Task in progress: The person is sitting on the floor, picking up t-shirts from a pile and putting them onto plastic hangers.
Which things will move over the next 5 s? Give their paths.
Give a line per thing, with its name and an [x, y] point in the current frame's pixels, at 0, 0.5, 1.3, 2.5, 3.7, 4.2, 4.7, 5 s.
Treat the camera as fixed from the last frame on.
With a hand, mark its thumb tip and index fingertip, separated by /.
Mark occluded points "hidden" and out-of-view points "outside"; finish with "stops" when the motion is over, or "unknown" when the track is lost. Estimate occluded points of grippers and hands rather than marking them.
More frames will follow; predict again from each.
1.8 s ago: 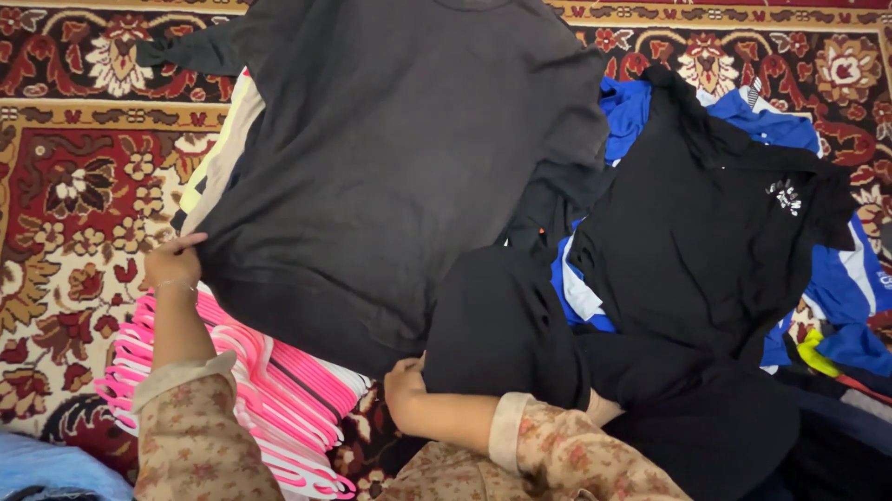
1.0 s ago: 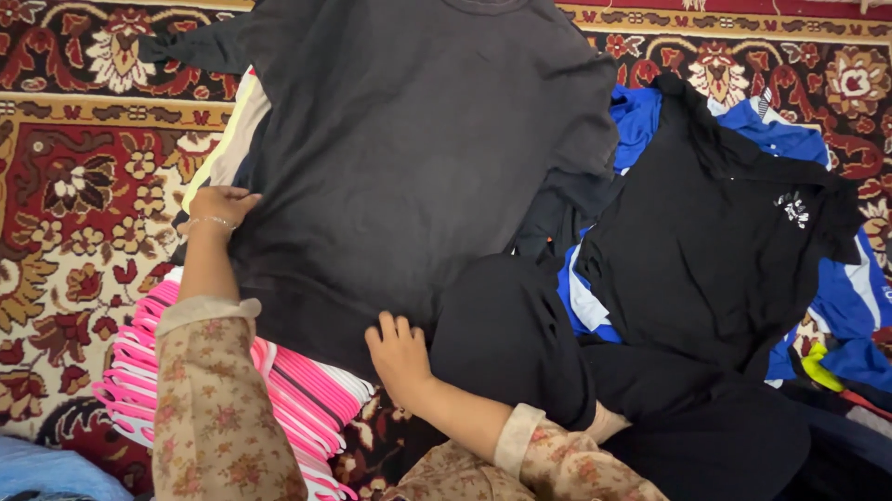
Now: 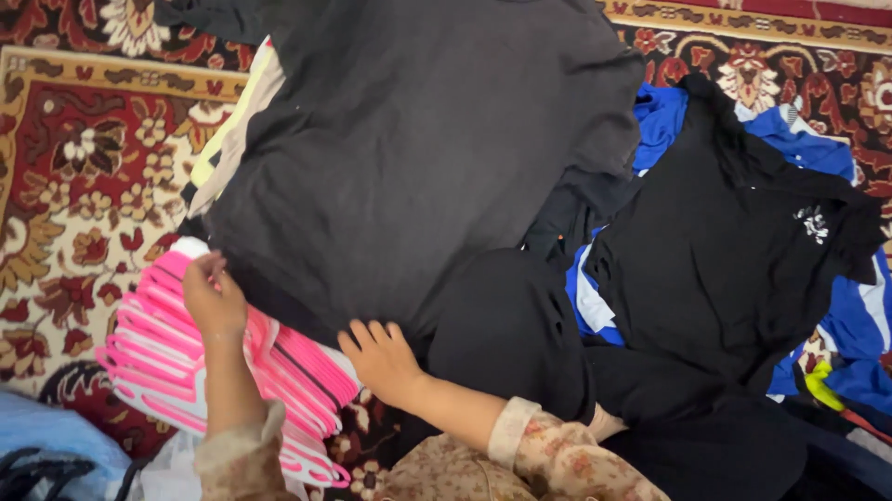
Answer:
dark grey t-shirt: [425, 150] [423, 154] [424, 146] [422, 152] [439, 141] [418, 140] [408, 146] [410, 159]
left hand: [218, 270]/[218, 256] [285, 357]/[269, 339] [305, 297]/[286, 265] [307, 297]/[286, 261] [401, 259]/[385, 222] [416, 305]/[403, 255] [404, 359]/[426, 328] [385, 404]/[385, 398]
right hand: [354, 346]/[341, 333] [311, 327]/[305, 319] [340, 307]/[311, 280] [326, 360]/[324, 366] [348, 400]/[359, 384] [586, 185]/[584, 159] [567, 192]/[577, 163] [490, 177]/[500, 135]

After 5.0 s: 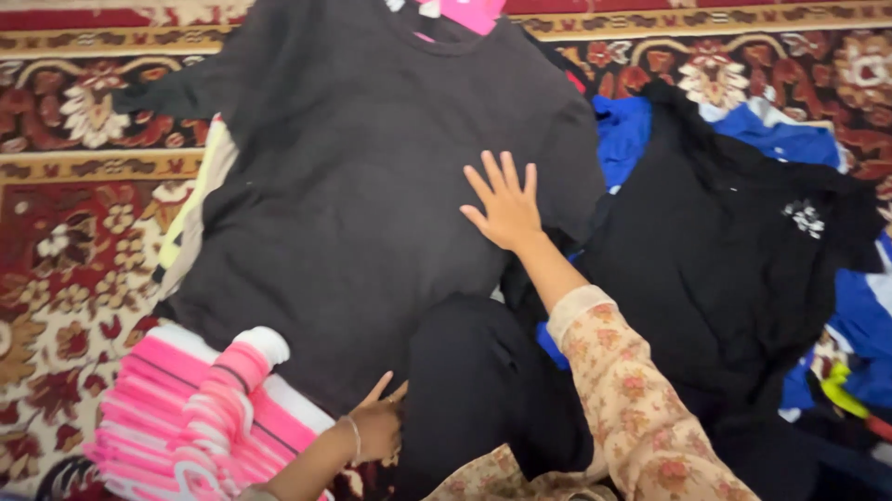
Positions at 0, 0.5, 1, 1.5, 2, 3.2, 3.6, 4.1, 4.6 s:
dark grey t-shirt: [383, 202] [398, 198] [402, 198] [395, 196] [396, 189] [397, 172] [384, 165] [377, 187] [377, 187]
left hand: [390, 453]/[391, 446] [243, 169]/[240, 159] [238, 117]/[233, 144] [113, 13]/[97, 14] [336, 167]/[306, 118] [270, 166]/[269, 167] [197, 175]/[221, 180] [247, 271]/[218, 256] [276, 248]/[253, 231]
right hand: [465, 210]/[469, 167] [343, 405]/[317, 355] [338, 396]/[314, 359] [349, 399]/[315, 364] [335, 405]/[314, 366] [353, 357]/[318, 326] [354, 362]/[319, 324] [365, 358]/[319, 331] [367, 388]/[322, 341]

